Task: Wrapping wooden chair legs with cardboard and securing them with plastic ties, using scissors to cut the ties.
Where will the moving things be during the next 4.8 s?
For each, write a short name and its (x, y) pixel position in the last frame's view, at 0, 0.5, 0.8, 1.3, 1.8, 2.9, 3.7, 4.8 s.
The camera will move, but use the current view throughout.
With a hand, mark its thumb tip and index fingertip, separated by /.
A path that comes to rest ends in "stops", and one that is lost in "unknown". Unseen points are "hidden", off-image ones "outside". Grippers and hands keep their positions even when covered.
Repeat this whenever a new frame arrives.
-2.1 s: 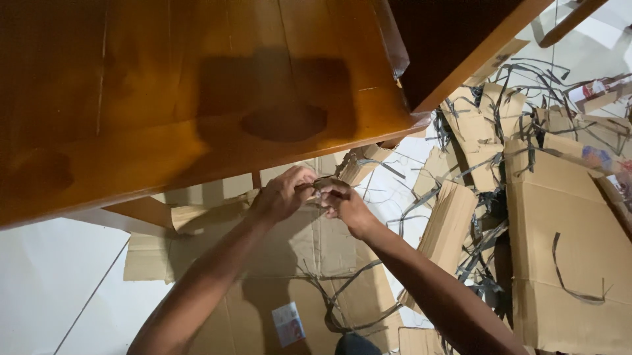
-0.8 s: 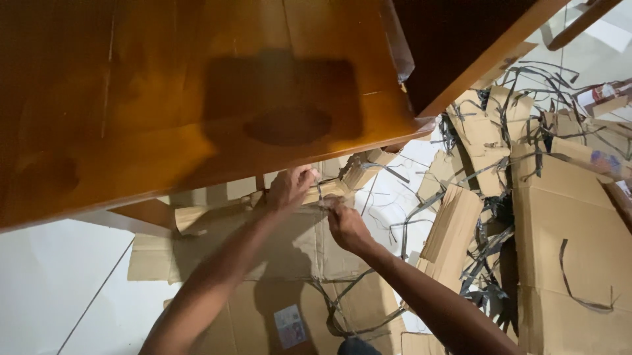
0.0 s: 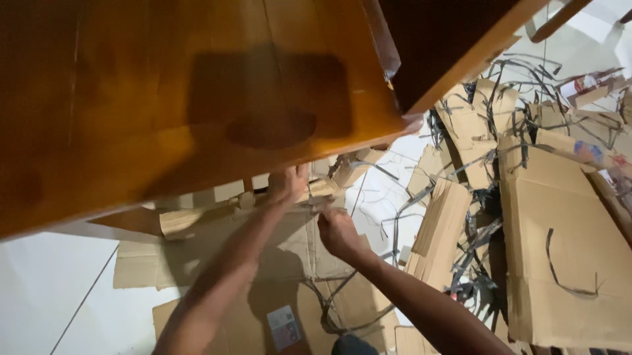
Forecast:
left hand: (299, 179)/(299, 175) (302, 184)/(297, 192) (303, 184)/(303, 191) (304, 190)/(304, 189) (304, 196)/(302, 192) (301, 193)/(302, 190) (302, 191)/(303, 191) (302, 187)/(300, 187)
right hand: (318, 217)/(322, 222) (313, 202)/(305, 193) (307, 200)/(303, 203) (311, 196)/(309, 200) (312, 196)/(311, 195) (311, 198)/(311, 200) (308, 197)/(304, 199) (317, 216)/(319, 218)

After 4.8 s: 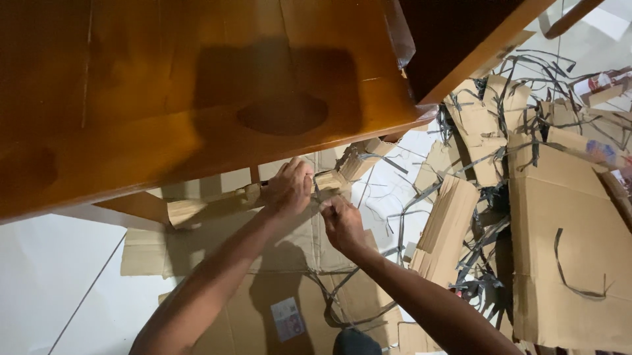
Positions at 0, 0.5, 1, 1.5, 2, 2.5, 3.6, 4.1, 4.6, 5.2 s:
short black plastic tie: hidden hidden hidden hidden (365, 265) (374, 260) (385, 264) (370, 250) (376, 235) (382, 241)
left hand: (309, 178)/(307, 178) (313, 179)/(310, 175) (316, 182)/(312, 179) (304, 193)/(310, 172) (301, 206)/(312, 178) (330, 252)/(339, 243) (375, 301)/(386, 283) (380, 240)/(368, 249) (371, 254)/(372, 246) (372, 251)/(374, 241)
right hand: (323, 207)/(326, 209) (321, 208)/(325, 214) (324, 216)/(321, 214) (356, 234)/(352, 231) (384, 253)/(383, 248) (401, 257)/(397, 251) (393, 268)/(389, 254) (378, 265)/(364, 254) (404, 256)/(400, 248) (420, 238)/(416, 223)

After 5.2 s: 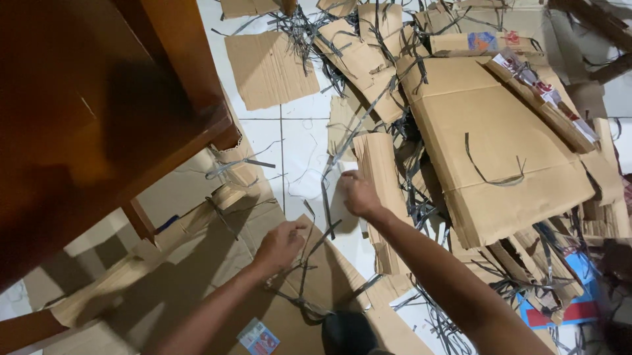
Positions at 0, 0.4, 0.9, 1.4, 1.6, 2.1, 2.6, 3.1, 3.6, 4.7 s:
short black plastic tie: (309, 222) (314, 234) (287, 243) (240, 271) (224, 269) (188, 253) (178, 252) (158, 264) stops
folded cardboard strip: (150, 251) (150, 251) (150, 251) (160, 247) (163, 240) (161, 240) (161, 244) (159, 244) (161, 242) (155, 245)
left hand: (301, 238)/(302, 225) (317, 228)/(319, 239) (263, 230)/(269, 232) (158, 271)/(140, 256) (155, 264)/(141, 255) (151, 263)/(143, 256) (158, 262)/(135, 264) (157, 258)/(136, 248) (152, 265)/(126, 238) (144, 271)/(136, 260)
right hand: (347, 197)/(340, 185) (333, 253)/(321, 248) (307, 256)/(312, 257) (260, 284)/(264, 280) (231, 287)/(230, 280) (179, 238)/(190, 237) (179, 227)/(178, 231) (152, 247)/(154, 254) (156, 249)/(157, 255) (152, 253)/(153, 260)

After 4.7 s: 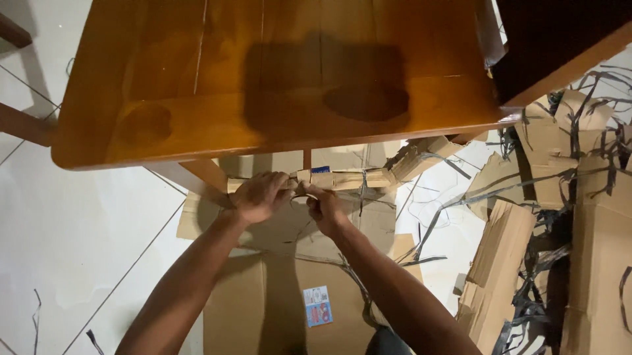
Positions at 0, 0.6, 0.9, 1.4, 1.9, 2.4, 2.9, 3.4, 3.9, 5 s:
short black plastic tie: (301, 196) (332, 212) (331, 208) (334, 204) (320, 192) (317, 190) (322, 186) (322, 181) (319, 184) (323, 175)
folded cardboard strip: (306, 180) (308, 182) (307, 181) (311, 182) (307, 180) (309, 179) (308, 181) (309, 182) (270, 187) (270, 187)
left hand: (290, 193)/(286, 182) (290, 189)/(286, 183) (285, 193)/(284, 183) (308, 185)/(303, 151) (309, 185)/(302, 152) (307, 182)/(301, 155) (320, 169)/(317, 167) (322, 171)/(314, 179) (321, 176)/(316, 179) (323, 175)/(320, 172)
right hand: (304, 184)/(299, 190) (339, 181)/(337, 193) (341, 179)/(332, 192) (340, 216)/(330, 215) (338, 185)/(336, 193) (327, 185)/(333, 190) (325, 183)/(323, 185) (326, 185)/(315, 197) (325, 200)/(324, 208) (334, 163)/(334, 147)

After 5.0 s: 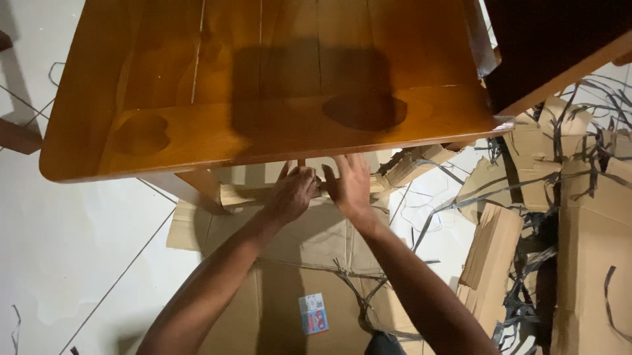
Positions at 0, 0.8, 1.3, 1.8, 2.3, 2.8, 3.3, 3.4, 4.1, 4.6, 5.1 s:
short black plastic tie: (318, 183) (319, 190) (320, 189) (322, 196) (328, 196) (323, 189) (323, 196) (323, 196) (326, 189) stops
left hand: (318, 183)/(315, 180) (316, 179)/(309, 181) (317, 178)/(311, 180) (321, 182)/(306, 192) (332, 193)/(324, 193) (323, 172)/(321, 170) (323, 185)/(321, 183) (323, 185)/(321, 185) (325, 192)/(323, 188) (324, 188)/(324, 186) (321, 188)/(316, 187)
right hand: (329, 171)/(329, 156) (310, 198)/(312, 200) (321, 207)/(315, 207) (323, 217)/(325, 233) (327, 204)/(325, 207) (326, 217)/(327, 222) (318, 218)/(320, 221) (320, 214)/(320, 217) (328, 193)/(330, 199) (325, 194)/(318, 197) (327, 193)/(331, 204)

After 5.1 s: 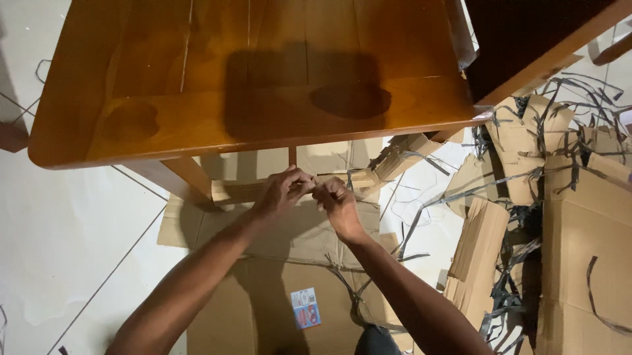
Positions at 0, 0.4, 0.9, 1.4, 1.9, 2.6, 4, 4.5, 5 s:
left hand: (311, 183)/(307, 182) (305, 170)/(302, 175) (318, 168)/(314, 170) (316, 164)/(314, 168) (314, 164)/(313, 168) (313, 165)/(312, 165) (307, 187)/(302, 171) (317, 182)/(312, 178) (317, 184)/(314, 181)
right hand: (318, 188)/(321, 198) (320, 205)/(322, 210) (315, 198)/(313, 202) (320, 204)/(315, 205) (322, 207)/(326, 210) (316, 192)/(317, 191) (316, 194)/(312, 192) (318, 193)/(315, 197) (321, 196)/(320, 191)

